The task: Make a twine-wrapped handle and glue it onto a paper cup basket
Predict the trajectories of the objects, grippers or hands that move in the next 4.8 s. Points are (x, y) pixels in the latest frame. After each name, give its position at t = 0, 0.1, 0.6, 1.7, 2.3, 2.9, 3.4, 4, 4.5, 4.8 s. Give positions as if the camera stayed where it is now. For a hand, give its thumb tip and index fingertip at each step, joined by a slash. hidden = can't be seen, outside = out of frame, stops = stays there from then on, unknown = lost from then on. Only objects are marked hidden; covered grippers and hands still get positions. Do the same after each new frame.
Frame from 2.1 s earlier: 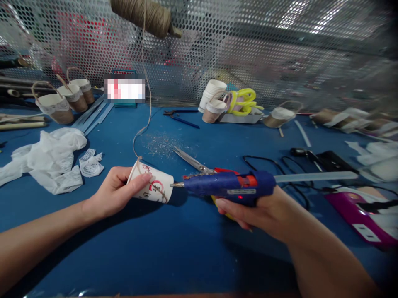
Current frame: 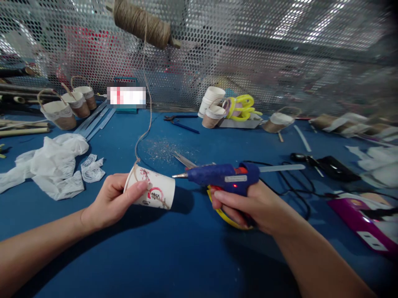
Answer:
white printed paper cup: (152, 189) (153, 190) (151, 188) (151, 180) (152, 186) (155, 208) (152, 207) (150, 201) stops
blue hot glue gun: (226, 177) (228, 180) (225, 177) (234, 156) (219, 150) (220, 159) stops
strand of jute twine: (142, 137) (143, 136) (142, 136) (143, 133) (138, 136) (157, 145) (159, 150) stops
left hand: (148, 185)/(151, 200) (149, 185)/(152, 200) (148, 176)/(151, 188) (148, 173)/(152, 185) (152, 174)/(156, 189) (160, 188)/(166, 205) (158, 183)/(163, 197) (155, 180)/(161, 193) (155, 181)/(159, 191) (155, 183)/(156, 194)
right hand: (212, 195)/(217, 207) (211, 196)/(217, 208) (211, 193)/(215, 206) (220, 165)/(224, 172) (210, 150)/(216, 157) (174, 160)/(166, 169) (171, 186)/(168, 186) (168, 188)/(172, 186) (169, 182)/(173, 182) (170, 180)/(175, 182)

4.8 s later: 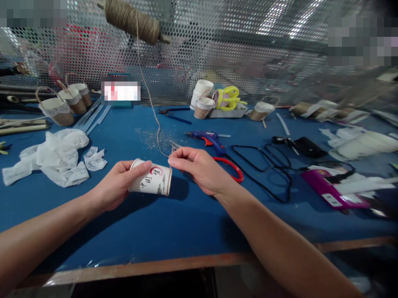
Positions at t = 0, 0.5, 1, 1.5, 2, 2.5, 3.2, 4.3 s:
white printed paper cup: (151, 179) (152, 178) (151, 177) (150, 177) (151, 176) (151, 175) (152, 177) (145, 164)
strand of jute twine: (158, 135) (158, 134) (158, 134) (158, 136) (156, 134) (151, 131) stops
left hand: (156, 163)/(156, 173) (153, 164)/(156, 173) (152, 164)/(154, 173) (151, 159)/(154, 170) (149, 171)/(151, 181) (150, 171)/(154, 181) (150, 170)/(153, 181) (139, 147)/(147, 151)
right hand: (168, 160)/(172, 163) (167, 162)/(172, 164) (166, 161)/(172, 163) (164, 161)/(172, 163) (167, 160)/(171, 163) (175, 154)/(177, 158) (167, 160)/(171, 164) (165, 155)/(172, 164)

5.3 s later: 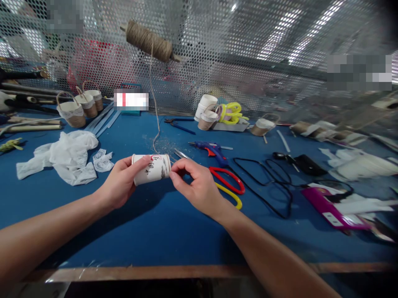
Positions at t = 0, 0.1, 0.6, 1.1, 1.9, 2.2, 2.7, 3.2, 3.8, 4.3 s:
left hand: (153, 157)/(156, 160) (153, 157)/(156, 160) (154, 163)/(158, 164) (155, 165)/(159, 165) (155, 167)/(159, 167) (157, 168)/(160, 169) (156, 171)/(161, 171) (156, 177)/(162, 175) (156, 179)/(164, 177) (155, 160)/(156, 164)
right hand: (172, 173)/(173, 177) (173, 173)/(173, 177) (174, 175)/(174, 180) (175, 175)/(174, 180) (176, 174)/(174, 180) (175, 175)/(174, 180) (176, 173)/(176, 180) (177, 170)/(177, 177) (177, 172)/(178, 178) (178, 160)/(172, 166)

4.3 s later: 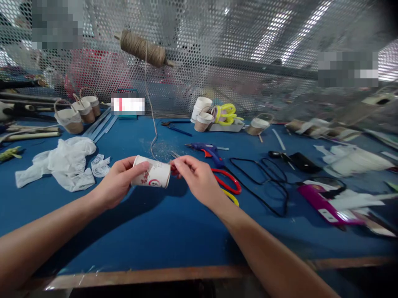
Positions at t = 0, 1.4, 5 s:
blue hot glue gun: (208, 151) (207, 150) (206, 179)
strand of jute twine: (154, 139) (141, 137) (140, 138)
left hand: (151, 164)/(153, 168) (154, 172)/(157, 175) (152, 167)/(153, 170)
right hand: (174, 163)/(169, 169) (208, 151)/(212, 152) (217, 188)/(196, 193)

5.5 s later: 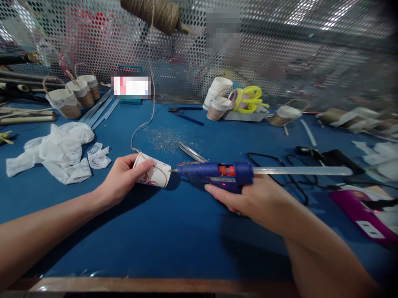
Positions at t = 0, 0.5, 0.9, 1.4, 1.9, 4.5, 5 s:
right hand: (219, 188)/(209, 191) (218, 187)/(203, 188) (213, 181)/(206, 187) (215, 184)/(206, 183) (212, 180)/(207, 187) (218, 190)/(210, 194) (217, 188)/(212, 194)

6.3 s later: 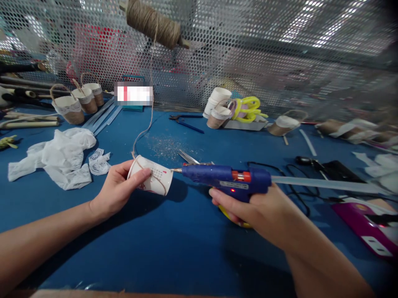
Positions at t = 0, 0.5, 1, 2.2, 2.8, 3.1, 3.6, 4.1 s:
white printed paper cup: (150, 176) (151, 176) (149, 175) (150, 174) (149, 173) (152, 177) (163, 199) (160, 192)
blue hot glue gun: (229, 180) (228, 182) (224, 189) (225, 185) (235, 139) (225, 149) (223, 158) (223, 158)
strand of jute twine: (144, 132) (144, 132) (143, 132) (143, 132) (145, 129) (143, 130) (142, 135) (163, 139)
left hand: (150, 171)/(153, 172) (151, 171)/(153, 173) (149, 168)/(151, 171) (149, 168)/(150, 171) (149, 166)/(150, 167) (153, 172)/(154, 175) (165, 196)/(170, 199) (160, 182)/(163, 187)
right hand: (214, 191)/(219, 205) (213, 199)/(221, 209) (217, 207)/(216, 214) (210, 198)/(217, 210) (226, 145)/(231, 155) (218, 148)/(228, 159) (160, 147)/(153, 166) (185, 160)/(182, 163)

